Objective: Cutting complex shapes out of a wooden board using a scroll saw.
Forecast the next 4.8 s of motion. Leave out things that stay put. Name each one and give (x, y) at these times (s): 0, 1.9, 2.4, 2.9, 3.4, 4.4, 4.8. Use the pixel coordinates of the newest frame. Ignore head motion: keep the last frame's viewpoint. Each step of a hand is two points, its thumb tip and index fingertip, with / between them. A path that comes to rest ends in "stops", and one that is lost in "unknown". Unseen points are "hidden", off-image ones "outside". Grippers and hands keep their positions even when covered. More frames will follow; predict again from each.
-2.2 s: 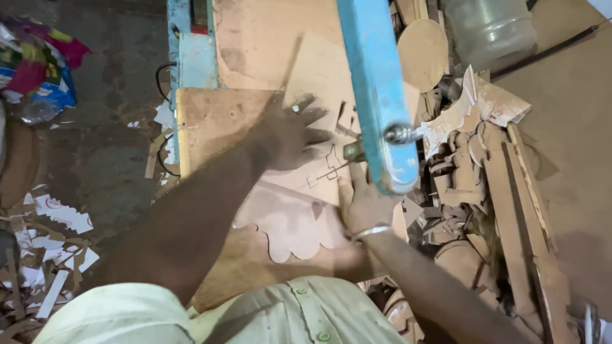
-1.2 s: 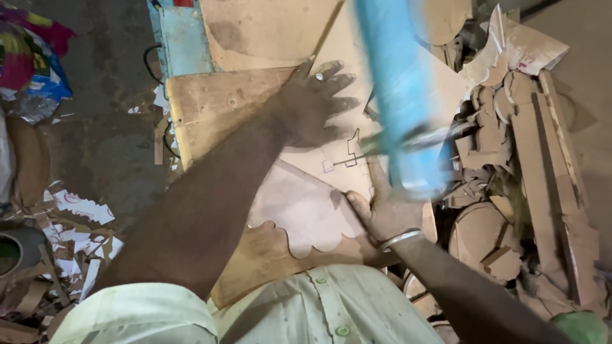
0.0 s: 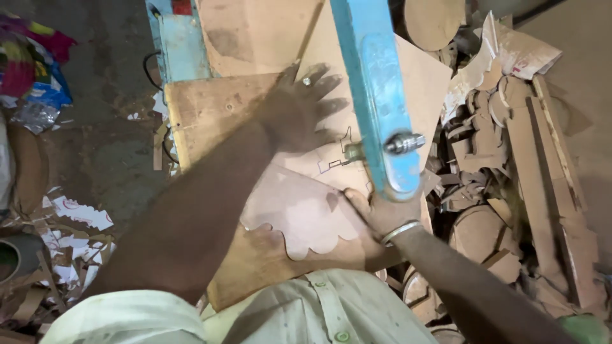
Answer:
square wooden board with traced pattern and cutout: (361, 109) (291, 93) (287, 95) (286, 97) (280, 96) (278, 91) (282, 90)
left hand: (333, 135)/(344, 99) (296, 155)/(289, 124) (295, 156)/(289, 126) (294, 156)/(288, 125) (296, 158)/(290, 131) (295, 153)/(291, 126) (296, 152)/(292, 127)
right hand: (347, 192)/(368, 149) (343, 139)/(339, 98) (339, 139)/(333, 98) (335, 139)/(328, 98) (329, 143)/(319, 97) (361, 97)/(344, 67) (331, 136)/(344, 64)

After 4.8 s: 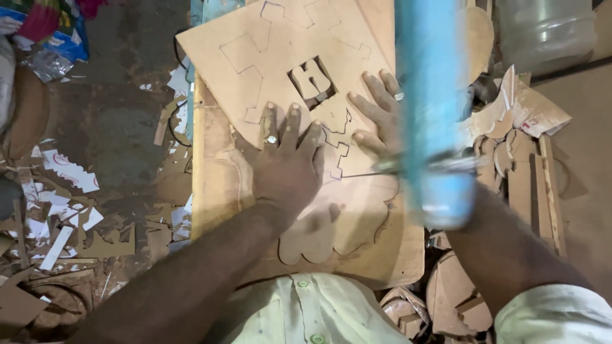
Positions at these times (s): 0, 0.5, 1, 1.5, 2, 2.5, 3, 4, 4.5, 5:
square wooden board with traced pattern and cutout: (313, 88) (312, 85) (315, 85) (322, 84) (316, 82) (287, 98) (267, 122) (252, 150) (250, 187) (248, 187)
left hand: (317, 151)/(316, 126) (316, 149)/(314, 121) (319, 149)/(317, 123) (324, 147)/(325, 117) (359, 115)/(357, 83) (375, 95)/(380, 55) (344, 97)/(327, 46) (285, 86)/(250, 45) (236, 117)/(193, 107) (298, 161)/(301, 105)
right hand: (356, 139)/(379, 70) (356, 137)/(376, 72) (386, 110)/(377, 75) (344, 196)/(365, 177) (305, 197)/(368, 167) (312, 206)/(364, 165) (332, 199)/(353, 169) (348, 184)/(352, 157) (352, 181)/(349, 153) (350, 177)/(347, 152)

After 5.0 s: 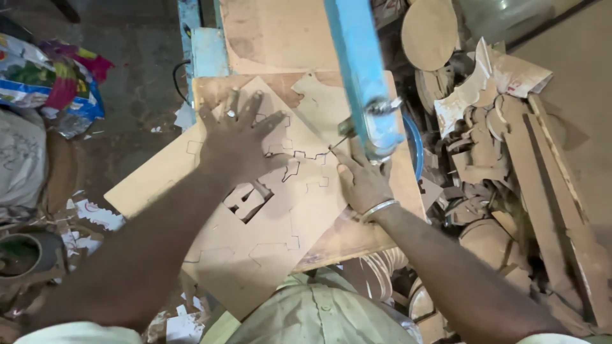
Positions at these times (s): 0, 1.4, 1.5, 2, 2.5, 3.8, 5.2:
square wooden board with traced pattern and cutout: (249, 195) (262, 212) (262, 212) (264, 208) (263, 208) (257, 210) (259, 215)
left hand: (287, 162)/(281, 113) (289, 202)/(284, 140) (289, 202)/(283, 139) (286, 198)/(280, 136) (287, 200)/(278, 136) (282, 201)/(276, 139) (282, 201)/(273, 140)
right hand: (341, 170)/(334, 148) (350, 164)/(342, 140) (350, 162)/(342, 141) (349, 158)/(342, 138) (348, 156)/(338, 136) (344, 160)/(337, 141) (340, 158)/(330, 140)

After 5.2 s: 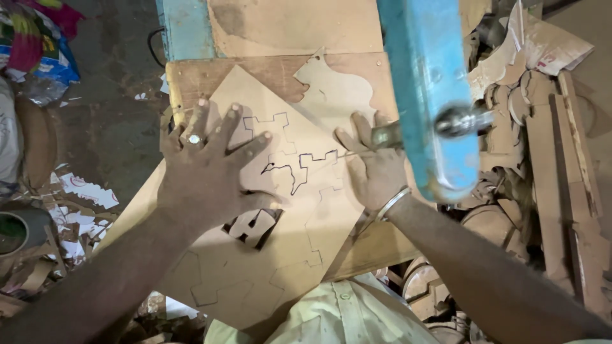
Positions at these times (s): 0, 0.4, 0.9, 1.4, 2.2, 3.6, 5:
square wooden board with traced pattern and cutout: (252, 216) (253, 217) (256, 214) (262, 210) (299, 202) (335, 201) (337, 197)
left hand: (279, 206)/(272, 133) (280, 204)/(270, 131) (277, 201)/(268, 131) (287, 199)/(265, 126) (298, 190)/(261, 137) (290, 181)/(249, 149) (289, 179)/(249, 149)
right hand: (348, 155)/(338, 133) (348, 152)/(338, 131) (350, 147)/(339, 123) (351, 130)/(336, 107) (335, 91)/(318, 71) (315, 76)/(299, 54) (313, 73)/(297, 49)

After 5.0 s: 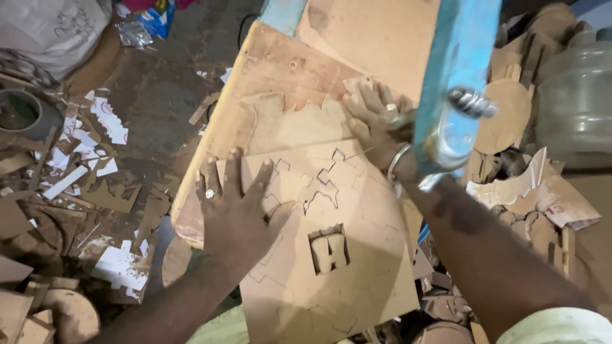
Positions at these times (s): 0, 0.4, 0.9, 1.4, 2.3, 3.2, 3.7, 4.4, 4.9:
square wooden board with traced pattern and cutout: (325, 243) (314, 240) (272, 208) (254, 171) (259, 167) (263, 170) (262, 172) (268, 171) (269, 178)
left hand: (290, 207)/(267, 163) (288, 196)/(271, 150) (281, 156)/(294, 107) (297, 124)/(322, 79) (290, 118)/(278, 61) (265, 107)/(214, 78) (263, 106)/(217, 85) (266, 104)/(217, 89) (256, 112)/(211, 101)
right hand: (351, 124)/(346, 97) (361, 128)/(354, 106) (370, 153)/(369, 137) (353, 184)/(359, 158) (355, 193)/(362, 176) (356, 203)/(358, 199) (354, 205)/(356, 199) (361, 197)/(361, 195) (359, 198)/(360, 192)

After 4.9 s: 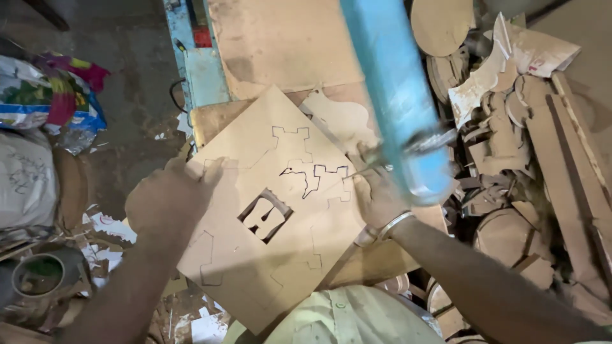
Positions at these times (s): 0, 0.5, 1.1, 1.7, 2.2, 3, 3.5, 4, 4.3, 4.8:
square wooden board with traced pattern and cutout: (268, 212) (264, 214) (263, 213) (262, 210) (264, 209) (261, 203) (259, 196) (255, 195) (254, 170) (264, 132)
left hand: (221, 167)/(180, 180) (221, 168)/(179, 182) (220, 165)/(176, 183) (218, 161)/(175, 179) (218, 161)/(176, 179) (216, 155)/(175, 176) (215, 150)/(174, 169) (307, 284)/(278, 243) (266, 254)/(243, 215) (205, 169)/(184, 139)
right hand: (357, 179)/(357, 172) (357, 180)/(352, 154) (358, 181)/(353, 158) (357, 179)/(349, 150) (358, 172)/(349, 146) (353, 169)/(349, 146) (353, 163)/(351, 148) (343, 164)/(353, 152) (345, 169)/(346, 156) (338, 185)/(346, 163)

